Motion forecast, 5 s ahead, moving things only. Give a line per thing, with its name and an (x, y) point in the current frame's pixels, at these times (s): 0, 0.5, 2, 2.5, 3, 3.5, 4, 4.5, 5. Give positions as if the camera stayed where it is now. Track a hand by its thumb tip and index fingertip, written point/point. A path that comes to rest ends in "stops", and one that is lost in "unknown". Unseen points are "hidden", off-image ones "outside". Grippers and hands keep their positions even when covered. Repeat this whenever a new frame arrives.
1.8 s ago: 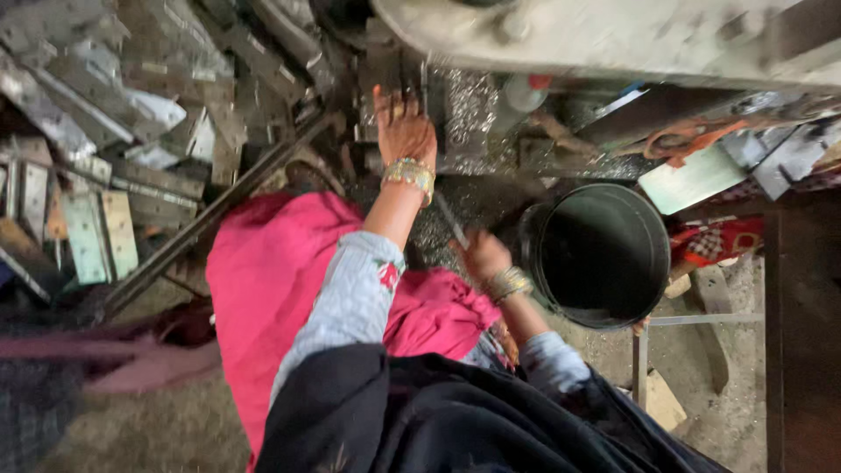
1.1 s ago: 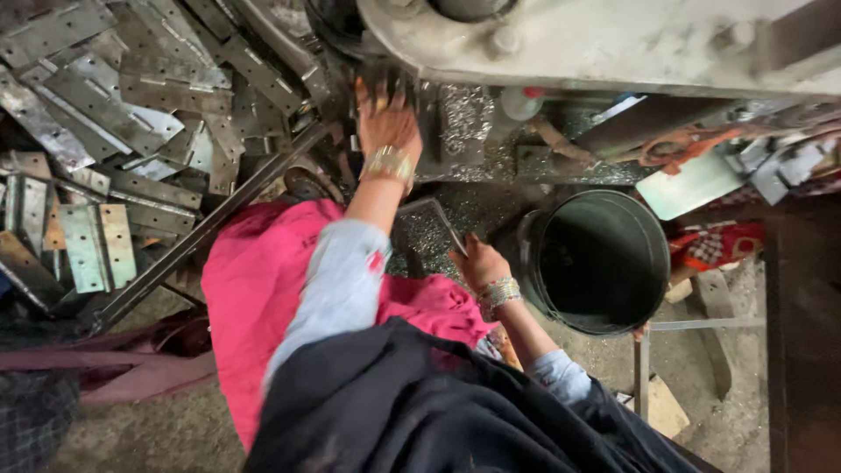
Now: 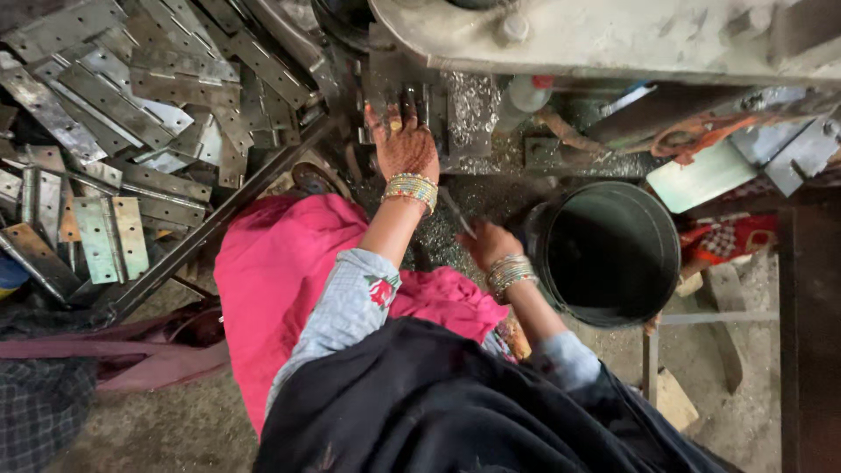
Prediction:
bent metal lever handle: (456, 213) (452, 229) (450, 217) (450, 218) (451, 208) (446, 212) (449, 220) (460, 227) (459, 236)
steel hinge: hidden hidden (144, 64) (359, 129) (408, 124) (401, 102) (412, 92) (414, 85) (430, 180)
left hand: (416, 129)/(408, 116) (422, 140)/(412, 136) (181, 82)/(179, 70) (324, 138)/(331, 119) (416, 154)/(409, 148) (414, 146)/(405, 140) (416, 119)/(408, 113) (421, 95)/(414, 83) (415, 187)/(414, 177)

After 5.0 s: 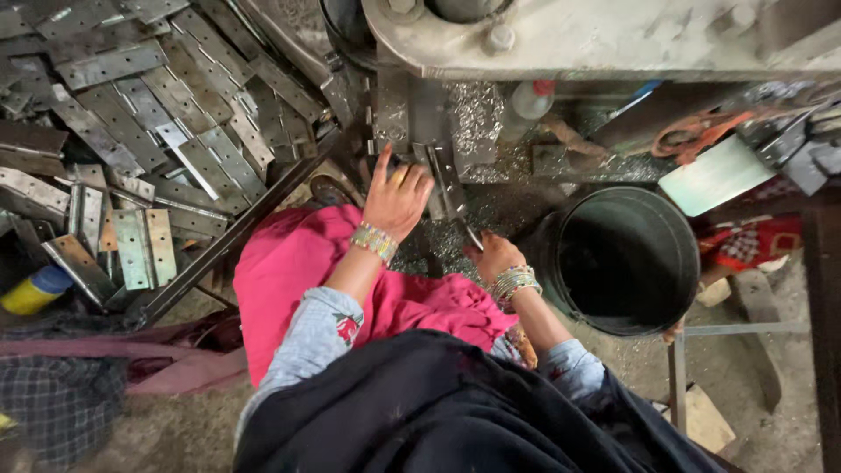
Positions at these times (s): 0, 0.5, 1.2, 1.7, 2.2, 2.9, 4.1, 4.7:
bent metal lever handle: (472, 235) (464, 216) (462, 225) (459, 227) (461, 222) (485, 186) (482, 195) (478, 206)
steel hinge: (438, 181) (423, 148) (412, 122) (413, 111) (413, 99) hidden hidden hidden
left hand: (423, 189)/(422, 179) (425, 173)/(420, 169) (425, 150)/(417, 144) (422, 145)/(419, 136) (426, 129)/(422, 131) (352, 135)/(350, 121) (259, 139)/(245, 119) (287, 172)/(289, 156)
right hand: (463, 248)/(481, 243) (468, 242)/(484, 238) (470, 259)/(483, 255) (468, 256)/(474, 239) (465, 247)/(479, 245) (497, 211)/(512, 200) (494, 210)/(511, 214) (488, 214)/(507, 212)

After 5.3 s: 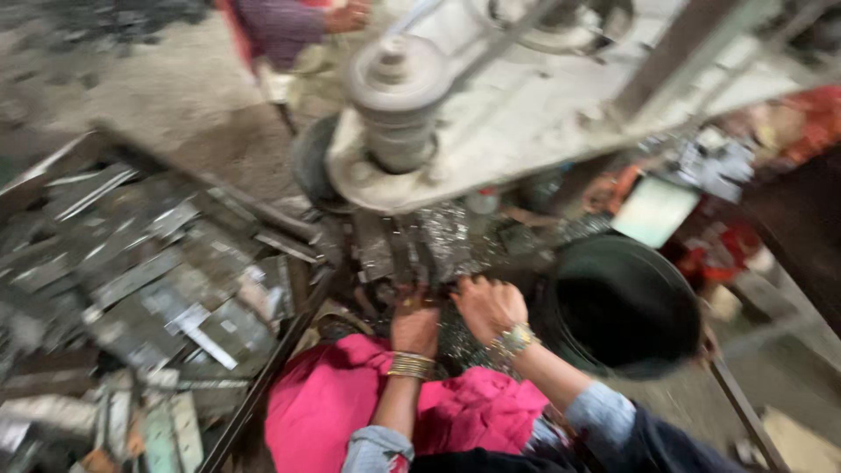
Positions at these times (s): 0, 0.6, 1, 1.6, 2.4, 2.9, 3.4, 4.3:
steel hinge: (411, 260) hidden hidden hidden (385, 246) (394, 255) (390, 243) (393, 263)
left hand: (428, 308)/(429, 292) (422, 295)/(426, 274) (446, 296)/(450, 275) (416, 285)/(414, 265) (403, 283)/(397, 272) (410, 278)/(401, 267) (409, 274)/(399, 263) (412, 294)/(405, 286)
right hand: (453, 297)/(469, 288) (456, 315)/(473, 305) (445, 315)/(451, 316) (463, 296)/(471, 295) (450, 298)/(458, 293) (463, 299)/(468, 296) (464, 299)/(470, 297) (451, 321)/(468, 310)

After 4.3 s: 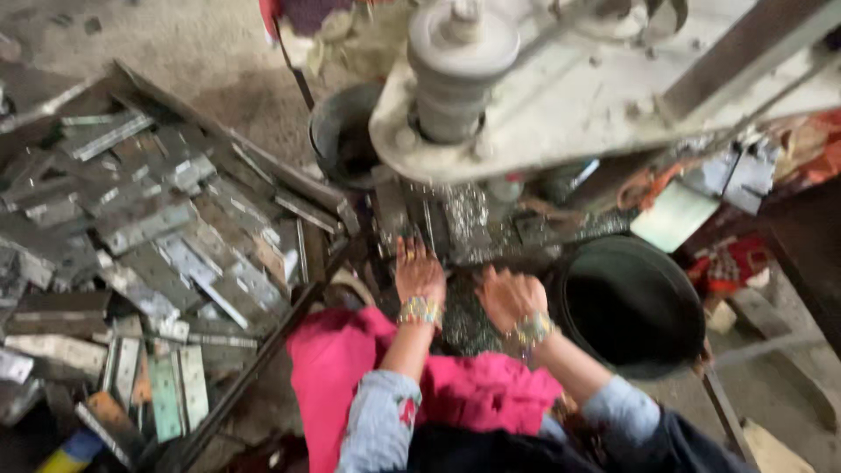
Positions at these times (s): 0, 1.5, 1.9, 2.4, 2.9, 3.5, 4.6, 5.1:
bent metal lever handle: (476, 271) (485, 289) (476, 309) (472, 301) (472, 297) (469, 294) (474, 294) (474, 304)
steel hinge: (418, 230) (427, 225) (424, 226) (417, 219) (419, 209) stops
left hand: (434, 263)/(427, 255) (438, 259)/(428, 251) (432, 258)/(422, 247) (428, 252)/(419, 244) (430, 242)/(421, 237) (432, 239)/(423, 233) (429, 233)/(423, 226) (428, 222)/(422, 219)
right hand: (477, 293)/(494, 283) (503, 307)/(505, 297) (496, 337)/(501, 318) (494, 326)/(498, 317) (494, 320)/(499, 308) (483, 323)/(492, 301) (484, 325)/(485, 314) (485, 330)/(492, 318)

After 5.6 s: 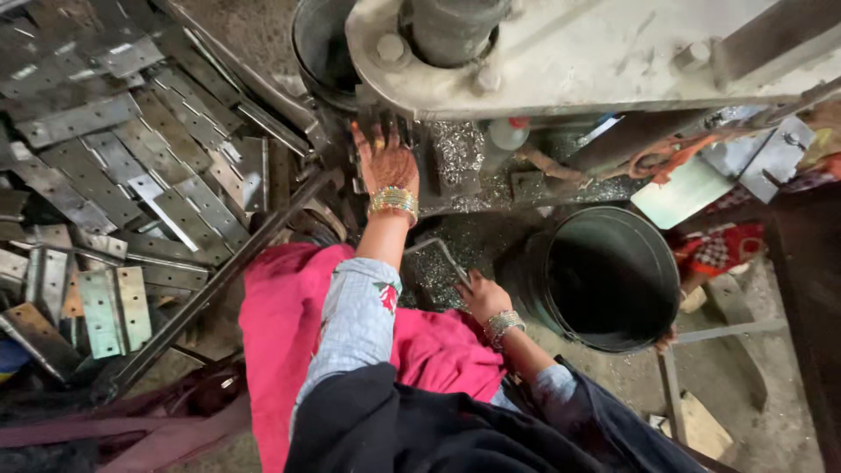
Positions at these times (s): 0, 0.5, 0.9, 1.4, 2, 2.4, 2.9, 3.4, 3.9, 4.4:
bent metal lever handle: (453, 263) (453, 252) (451, 250) (450, 246) (444, 267) (443, 264) (444, 259) (446, 258) (444, 267) (447, 273)
steel hinge: (392, 134) (409, 179) (394, 145) (400, 191) (393, 182) (384, 166) (387, 163) (394, 159) (388, 157) (383, 147)
left hand: (403, 159)/(397, 150) (415, 227)/(401, 207) (420, 199)/(413, 180) (405, 222)/(399, 206) (401, 210)/(395, 200) (400, 198)/(392, 184) (402, 204)/(396, 199) (404, 206)/(395, 202) (405, 181)/(400, 175) (397, 155)/(390, 145)
right hand: (458, 289)/(471, 287) (458, 268)/(475, 258) (459, 269)/(475, 260) (449, 276)/(472, 251) (454, 288)/(470, 284) (450, 284)/(464, 278) (451, 287)/(465, 280) stops

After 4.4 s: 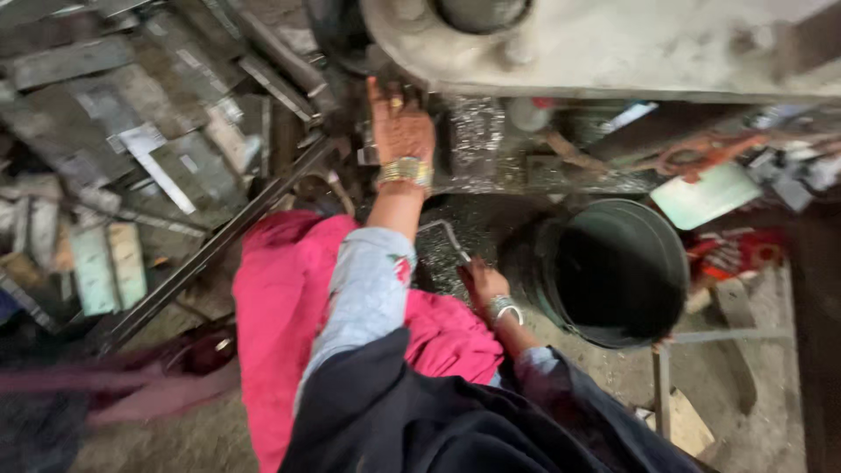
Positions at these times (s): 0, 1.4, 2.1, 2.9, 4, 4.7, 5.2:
bent metal lever handle: (455, 242) (453, 207) (458, 233) (453, 234) (454, 235) (459, 219) (468, 220)
steel hinge: (264, 131) (373, 141) (415, 131) (410, 117) (414, 105) (419, 129) (434, 108)
left hand: (420, 108)/(412, 97) (375, 166)/(372, 157) (417, 179)/(412, 168) (417, 163)/(406, 154) (418, 127)/(410, 125) (420, 182)/(405, 152) (446, 147)/(440, 140)
right hand: (458, 263)/(471, 258) (464, 218)/(483, 217) (455, 258)/(472, 255) (454, 263)/(473, 264) (455, 256)/(471, 255) (459, 235)/(477, 223) (462, 235)/(482, 223)

